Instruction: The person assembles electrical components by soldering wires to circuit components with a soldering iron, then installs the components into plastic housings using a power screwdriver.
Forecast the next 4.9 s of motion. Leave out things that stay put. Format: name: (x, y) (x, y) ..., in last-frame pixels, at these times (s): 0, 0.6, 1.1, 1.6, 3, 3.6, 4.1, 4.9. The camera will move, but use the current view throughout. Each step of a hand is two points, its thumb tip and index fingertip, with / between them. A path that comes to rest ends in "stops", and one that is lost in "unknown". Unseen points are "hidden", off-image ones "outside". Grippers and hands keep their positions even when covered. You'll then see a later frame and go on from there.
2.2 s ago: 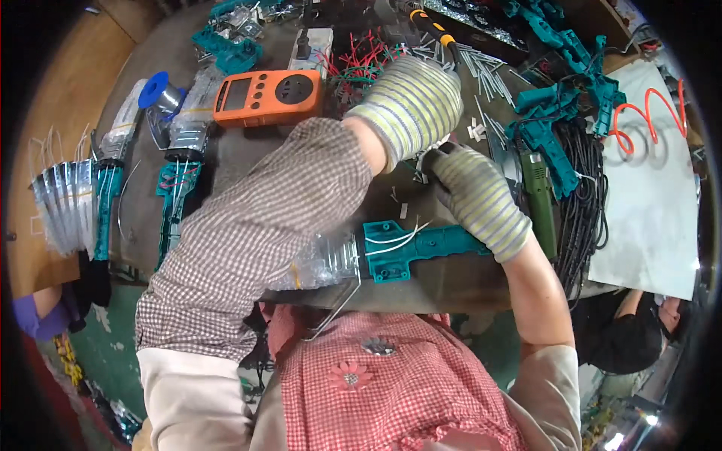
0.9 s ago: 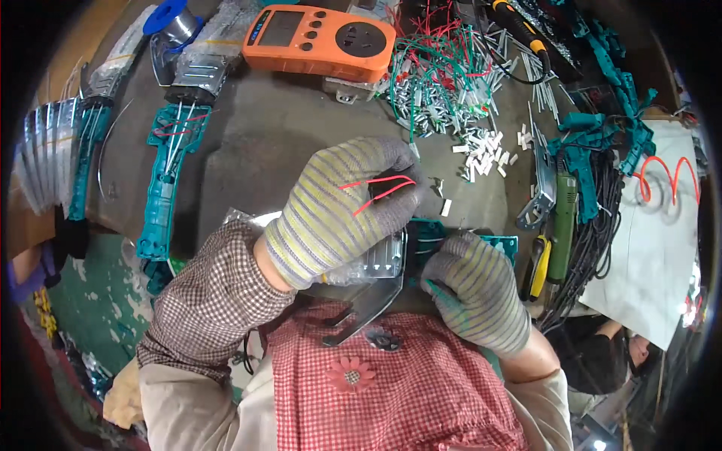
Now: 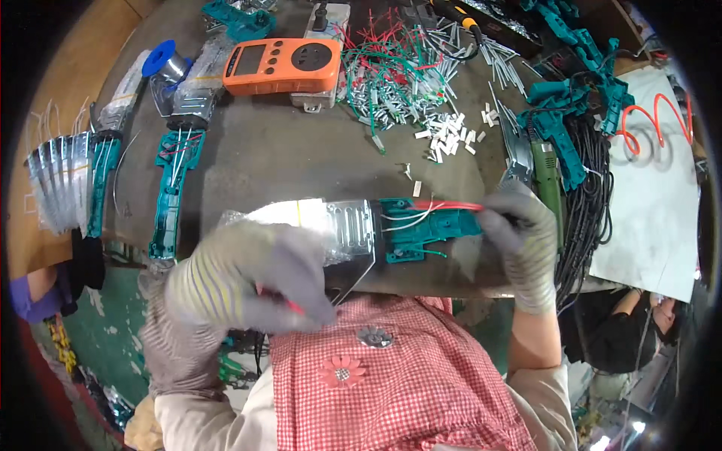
teal handle with wrapped heating plate: (375, 229) (375, 229) (375, 229) (375, 229) (390, 252) (369, 231) (366, 260) (120, 132)
red-wired indicator light: (448, 205) (444, 293) (445, 268) (429, 267) (444, 275) (421, 241) (409, 337) (72, 190)
green-wired indicator light: (434, 253) (393, 228) (400, 233) (400, 253) hidden (414, 223) (428, 322) hidden
left hand: (308, 330)/(322, 313) (393, 246)/(401, 230) (397, 246)/(409, 230) (304, 284)/(331, 216) (348, 265)/(370, 216) (340, 259)/(359, 200) (305, 270)/(349, 233) (144, 190)/(153, 149)
right hand: (467, 225)/(474, 217) (429, 267)/(421, 255) (423, 266)/(415, 240) (433, 261)/(439, 210) (411, 278)/(410, 218) (444, 254)/(453, 205) (443, 312)/(448, 271) (215, 301)/(214, 210)

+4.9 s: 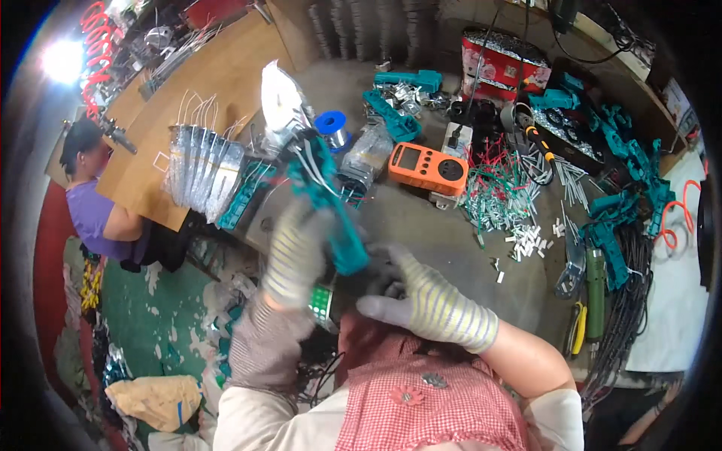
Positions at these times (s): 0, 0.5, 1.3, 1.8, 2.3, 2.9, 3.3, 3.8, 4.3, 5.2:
wrapped heating plate with white leads: hidden hidden (220, 142) (429, 295) (416, 285) (415, 283) (408, 281) (402, 284) (422, 285) (418, 287)
metal stand bracket: hidden hidden (574, 261) (577, 269) (525, 285) (468, 261) (451, 248) (445, 248) (458, 243) (452, 245)
black plastic spacer ring: hidden hidden hidden hidden hidden hidden hidden (516, 122) (534, 312) hidden
left hand: (328, 214)/(338, 190) (199, 167)/(199, 153) (256, 180)/(240, 149) (441, 329)/(480, 284) (480, 322)/(488, 310) (473, 346)/(485, 310) (469, 331)/(491, 310) (461, 330)/(483, 310) (480, 325)/(493, 311) (475, 330)/(489, 313)
right hand: (367, 304)/(379, 249) (442, 353)/(436, 329) (575, 275)/(592, 264) (580, 277)/(596, 267) (532, 297)/(530, 282) (505, 309)/(492, 295) (482, 125)/(480, 124) (517, 126)/(518, 110) (516, 327)/(533, 293) (627, 259)/(630, 244)

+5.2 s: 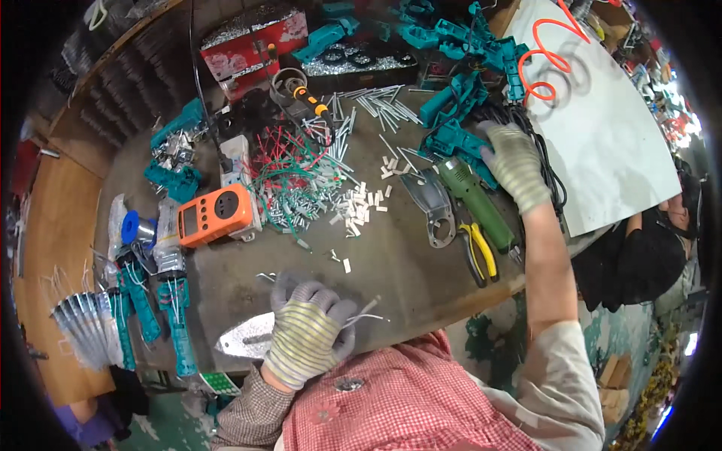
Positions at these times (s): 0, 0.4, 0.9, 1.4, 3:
metal stand bracket: (269, 277) (305, 306) stops
teal plastic housing half: (465, 147) (434, 222) (262, 215) (242, 230) (315, 225)
long silver screws: hidden hidden hidden (368, 143) (320, 272)
left hand: (352, 333)/(350, 314) (367, 331)/(365, 304) (271, 286)/(236, 255) (223, 294)/(241, 256) (304, 290)/(242, 223)
right hand: (490, 146)/(483, 130) (473, 223)/(452, 202) (376, 97)/(386, 85) (375, 161)/(368, 150) (351, 265)/(332, 247)

